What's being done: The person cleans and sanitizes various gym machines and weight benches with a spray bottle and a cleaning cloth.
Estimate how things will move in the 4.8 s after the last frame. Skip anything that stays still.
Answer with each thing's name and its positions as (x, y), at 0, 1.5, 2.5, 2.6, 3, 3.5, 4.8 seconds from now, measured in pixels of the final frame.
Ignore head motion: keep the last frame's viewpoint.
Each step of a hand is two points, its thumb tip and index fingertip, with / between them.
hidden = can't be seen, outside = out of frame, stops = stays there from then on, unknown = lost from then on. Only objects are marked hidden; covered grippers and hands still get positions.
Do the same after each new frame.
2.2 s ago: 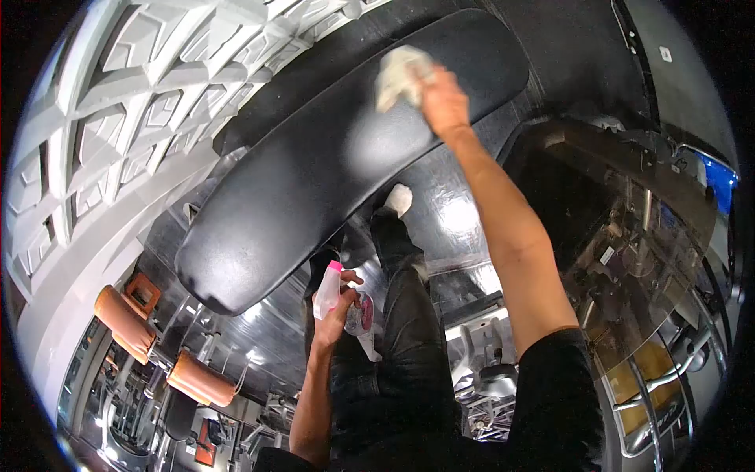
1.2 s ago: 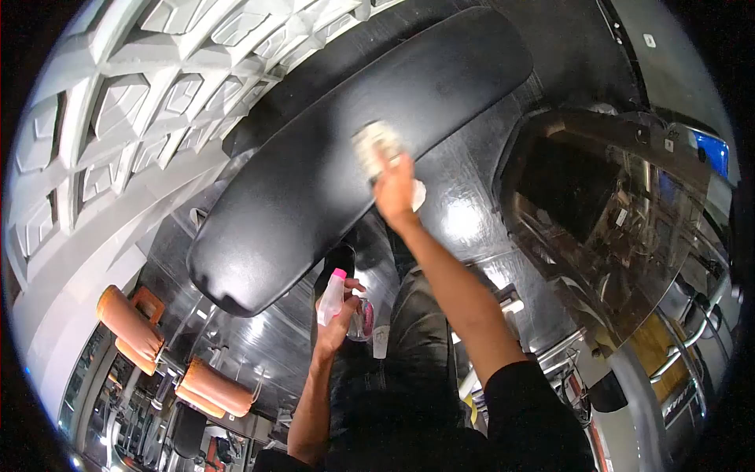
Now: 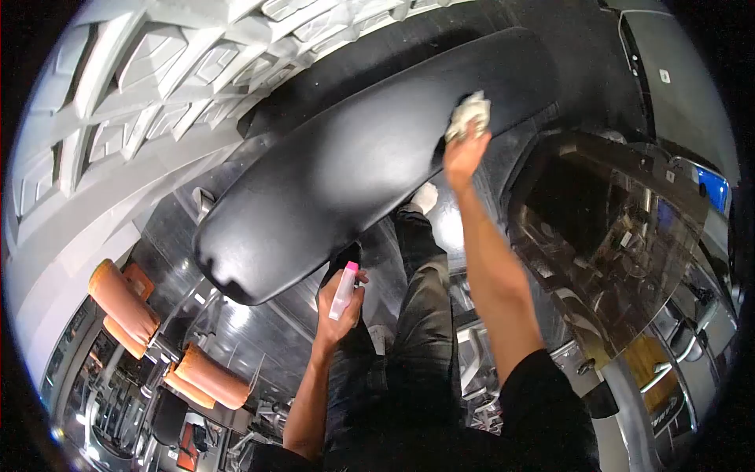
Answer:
beige cleaning cloth: (468, 117) (460, 163) (491, 83) (492, 85) (499, 107) (530, 106) (511, 55)
clear spray bottle with pink nozzle: (344, 296) (369, 298) (418, 243) (417, 237) (405, 205) (475, 171) (477, 164)
left hand: (358, 291)/(360, 279) (386, 288)/(386, 273) (436, 234)/(432, 222) (434, 228)/(431, 216) (423, 198)/(421, 188) (487, 166)/(482, 155) (490, 161)/(487, 151)
right hand: (449, 138)/(465, 117) (455, 172)/(454, 165) (506, 109)/(509, 83) (504, 112)/(507, 80) (525, 114)/(512, 98) (543, 114)/(535, 99) (527, 81)/(522, 56)

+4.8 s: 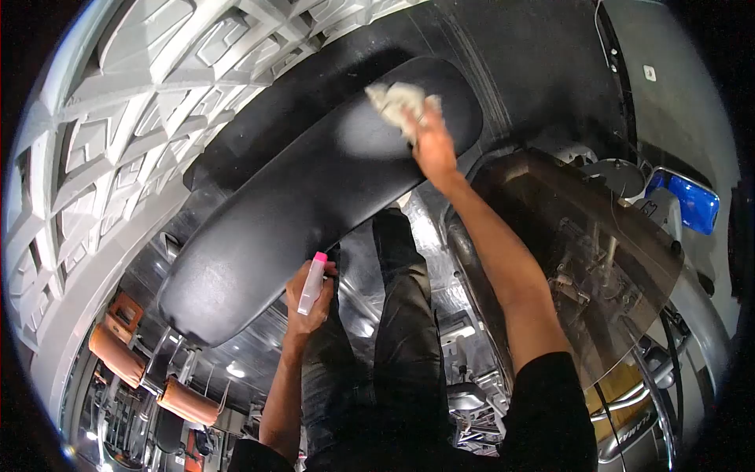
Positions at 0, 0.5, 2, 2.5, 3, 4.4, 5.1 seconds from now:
beige cleaning cloth: (400, 105) (307, 130) (350, 85) (331, 141) (359, 140) (487, 124) (393, 213)
clear spray bottle with pink nozzle: (314, 287) (293, 308) (319, 345) (304, 328) (313, 321) (296, 316) (254, 344)
left hand: (329, 281)/(330, 266) (308, 305)/(309, 292) (326, 340)/(329, 328) (318, 319)/(318, 308) (326, 311)/(325, 300) (309, 310)/(311, 298) (265, 341)/(267, 330)
right hand: (425, 134)/(413, 104) (329, 149)/(313, 126) (368, 100)/(344, 90) (355, 158)/(330, 144) (391, 146)/(364, 135) (480, 132)/(480, 132) (405, 202)/(391, 199)

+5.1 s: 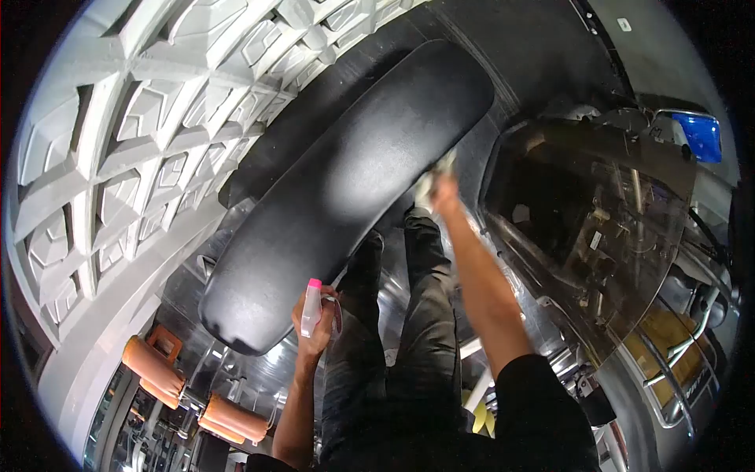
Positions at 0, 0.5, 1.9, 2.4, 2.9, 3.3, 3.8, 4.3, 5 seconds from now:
beige cleaning cloth: (434, 179) (355, 270) (336, 385) (309, 459) (278, 470) (259, 463) (243, 464) (218, 466) (205, 464)
clear spray bottle with pink nozzle: (316, 310) (318, 343) outside outside outside outside outside (222, 469) (178, 449)
left hand: (328, 305)/(329, 293) (330, 337)/(332, 325) outside outside outside outside outside (220, 467)/(217, 465) (179, 449)/(176, 446)
right hand: (443, 166)/(430, 167) (354, 263)/(347, 262) (337, 388)/(330, 381) (310, 463)/(304, 459) (275, 471)/(265, 468) (252, 462)/(253, 462) (244, 468)/(236, 462) (224, 469)/(215, 468) outside/(203, 461)

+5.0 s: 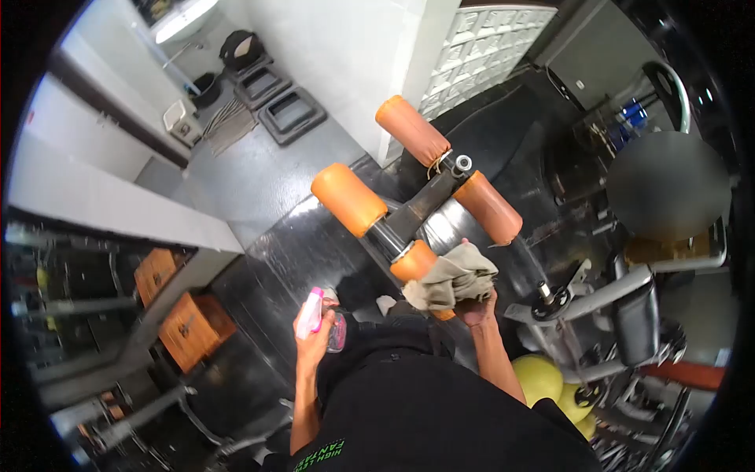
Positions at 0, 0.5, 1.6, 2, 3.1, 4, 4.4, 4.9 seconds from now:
beige cleaning cloth: (453, 278) (454, 339) (501, 298) (505, 195) (496, 222) (499, 197) (520, 214) (534, 214)
clear spray bottle with pink nozzle: (320, 319) (316, 250) (463, 209) (448, 202) (428, 193) stops
left hand: (332, 311)/(327, 302) (331, 259)/(334, 252) (469, 214)/(466, 211) (456, 208)/(453, 205) (439, 198)/(437, 197) stops
right hand: (482, 271)/(461, 252) (485, 348)/(475, 316) (520, 308)/(512, 288) (496, 204)/(509, 191) (486, 231)/(486, 221) (490, 203)/(496, 192) (512, 219)/(521, 216) (526, 218)/(534, 215)

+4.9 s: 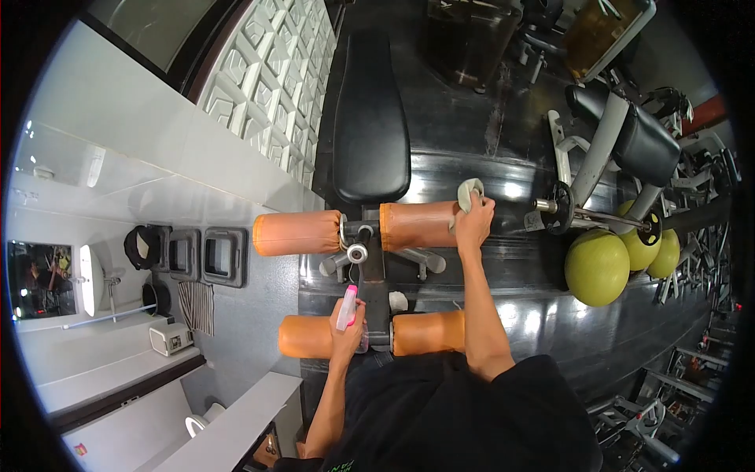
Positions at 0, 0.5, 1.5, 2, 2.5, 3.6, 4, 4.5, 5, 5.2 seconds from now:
beige cleaning cloth: (470, 195) (421, 240) (448, 235) (374, 246) (399, 234) (390, 229) (435, 208) (450, 202) (416, 303) (464, 307)
clear spray bottle with pink nozzle: (350, 313) (354, 309) (349, 311) (353, 309) (359, 310) (364, 307) (359, 308) (361, 310) (352, 336) (363, 350)
left hand: (363, 305)/(361, 304) (367, 302)/(364, 300) (362, 304)/(359, 301) (365, 301)/(363, 298) (372, 303)/(370, 299) (379, 302)/(378, 297) (376, 303)/(374, 297) (377, 305)/(375, 299) (367, 329)/(366, 324) (379, 348)/(377, 342)
right hand: (465, 208)/(470, 195) (417, 254)/(413, 235) (446, 247)/(446, 229) (378, 253)/(374, 232) (401, 245)/(397, 228) (397, 243)/(389, 226) (432, 215)/(429, 201) (449, 207)/(451, 195) (420, 296)/(413, 290) (481, 302)/(469, 292)

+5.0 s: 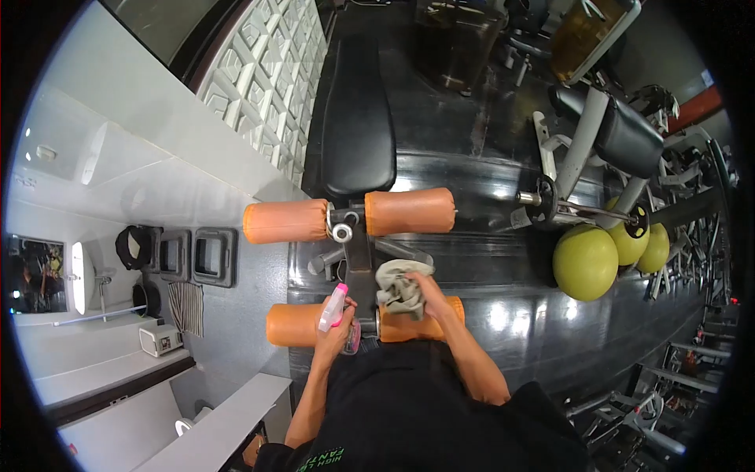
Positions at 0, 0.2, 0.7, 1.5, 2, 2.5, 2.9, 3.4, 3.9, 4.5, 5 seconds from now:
beige cleaning cloth: (401, 287) (449, 290) (389, 313) (433, 325) (433, 313) (412, 315) (445, 330) (406, 327) (425, 305) (427, 304) (435, 302)
clear spray bottle with pink nozzle: (337, 315) (348, 330) (331, 368) (338, 375) (363, 364) (359, 361) (359, 360) (357, 359) (350, 358) (345, 359) (343, 361)
left hand: (352, 307)/(351, 303) (365, 327)/(363, 321) (348, 366)/(346, 361) (355, 374)/(354, 368) (381, 364)/(381, 356) (377, 358)/(376, 350) (376, 356)/(374, 348) (375, 356)/(372, 348) (367, 355)/(364, 347) (362, 355)/(358, 347) (359, 358)/(357, 348)
right hand: (405, 279)/(398, 274) (466, 284)/(454, 276) (378, 331)/(366, 319) (434, 334)/(441, 324) (436, 326)/(436, 311) (421, 325)/(419, 306) (447, 336)/(453, 325) (410, 332)/(407, 314) (430, 313)/(428, 299) (427, 311)/(425, 299) (442, 297)/(443, 282)

